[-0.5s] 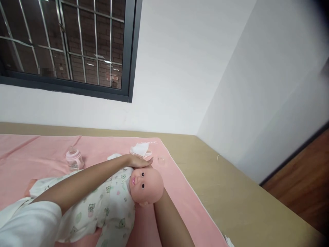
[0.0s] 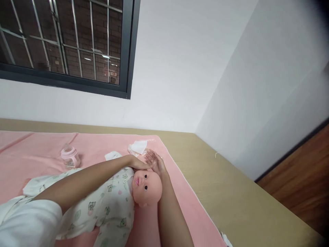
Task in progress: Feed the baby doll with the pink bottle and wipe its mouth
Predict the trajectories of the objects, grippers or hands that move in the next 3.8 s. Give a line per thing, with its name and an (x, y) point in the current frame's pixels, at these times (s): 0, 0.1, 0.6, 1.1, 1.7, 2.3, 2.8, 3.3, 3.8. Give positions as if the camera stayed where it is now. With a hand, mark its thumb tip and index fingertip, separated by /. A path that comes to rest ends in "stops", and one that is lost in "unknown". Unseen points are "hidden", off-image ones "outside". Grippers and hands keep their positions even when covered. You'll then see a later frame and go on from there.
baby doll in white patterned onesie: (101, 201) (103, 202) (82, 184) stops
white tissue: (138, 147) (138, 147) (138, 147) (147, 153) (135, 201) (119, 194) (124, 195) stops
right hand: (154, 152)/(150, 151) (152, 152)/(148, 151) (148, 153)/(144, 152) (155, 147)/(153, 147) (142, 193)/(140, 182) (148, 155)/(145, 153) (150, 157)/(147, 154) (147, 158)/(145, 155) (147, 158)/(145, 155)

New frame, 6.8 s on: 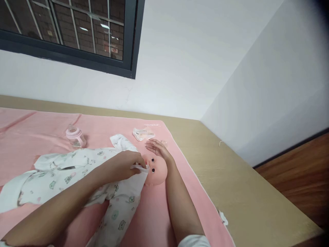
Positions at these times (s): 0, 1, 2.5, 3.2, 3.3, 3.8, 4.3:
white tissue: (136, 180) (132, 180) (135, 172) (131, 153) (130, 150) (125, 142) (114, 140)
left hand: (139, 168)/(144, 170) (135, 162)/(135, 167) (133, 160)/(149, 164) (128, 147)/(135, 144) (126, 149)/(133, 142) (115, 146)/(117, 138) (90, 128)/(102, 129)
right hand: (153, 143)/(150, 140) (153, 143)/(150, 140) (153, 143)/(150, 140) (146, 135)/(143, 132) (136, 139)/(132, 135) (122, 135)/(121, 137) (112, 132)/(105, 132)

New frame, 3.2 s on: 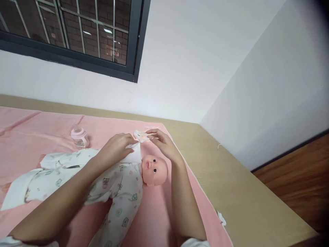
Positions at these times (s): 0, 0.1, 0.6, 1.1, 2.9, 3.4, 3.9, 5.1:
white tissue: (133, 154) (132, 151) (127, 143) (117, 141) (146, 131) (146, 131) (146, 131) hidden
pink baby bottle: (80, 137) (80, 137) (80, 137) (80, 137) (79, 137) (83, 137) (86, 131) (128, 143)
clear bottle cap: hidden hidden hidden hidden (164, 143) (165, 145) hidden (138, 133)
left hand: (132, 148)/(138, 145) (130, 150)/(136, 143) (120, 146)/(122, 139) (97, 129)/(108, 130) (78, 141)/(81, 136) (82, 140)/(83, 133) (87, 136)/(88, 126) (129, 152)/(135, 136)
right hand: (149, 137)/(146, 134) (141, 140)/(137, 136) (126, 136)/(125, 138) (117, 133)/(110, 133) (161, 142)/(166, 136) (161, 147)/(170, 140) unknown

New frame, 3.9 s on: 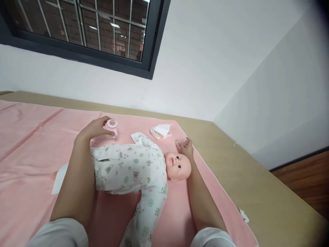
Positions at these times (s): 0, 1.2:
pink baby bottle: (111, 128) (157, 141)
left hand: (114, 134)/(113, 123) (162, 150)/(164, 134)

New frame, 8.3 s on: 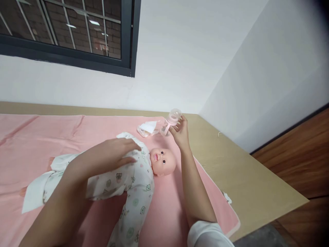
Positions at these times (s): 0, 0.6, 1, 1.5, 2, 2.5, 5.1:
pink baby bottle: (170, 123) (137, 133) (137, 135) (135, 135) (130, 135) (123, 128) hidden
clear bottle cap: (175, 115) (143, 121) (144, 125) (156, 122) (145, 131) (167, 119) (168, 140)
left hand: (137, 152)/(142, 148) (137, 145)/(140, 122) (135, 145)/(140, 127) (130, 144)/(137, 130) (127, 142)/(135, 129) (119, 136)/(126, 121) unknown
right hand: (168, 127)/(179, 114) (135, 142)/(144, 118) (141, 139)/(143, 122) (151, 128)/(157, 116) (144, 134)/(147, 118) (173, 119)/(170, 113) (170, 136)/(172, 135)

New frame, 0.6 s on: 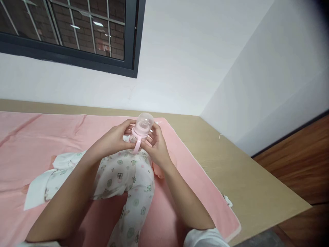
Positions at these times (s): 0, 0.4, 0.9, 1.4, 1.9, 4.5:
pink baby bottle: (139, 134) (139, 136) (137, 135) (132, 136) (125, 128) hidden
clear bottle cap: (145, 121) (146, 126) (158, 123) (147, 132) (169, 120) (169, 141)
left hand: (139, 146)/(142, 123) (137, 146)/(142, 128) (131, 144)/(139, 130) (129, 142)/(136, 130) (121, 136)/(128, 121) unknown
right hand: (137, 142)/(146, 119) (143, 140)/(145, 122) (153, 129)/(159, 117) (146, 134)/(149, 119) (175, 121)/(172, 114) (171, 137)/(173, 136)

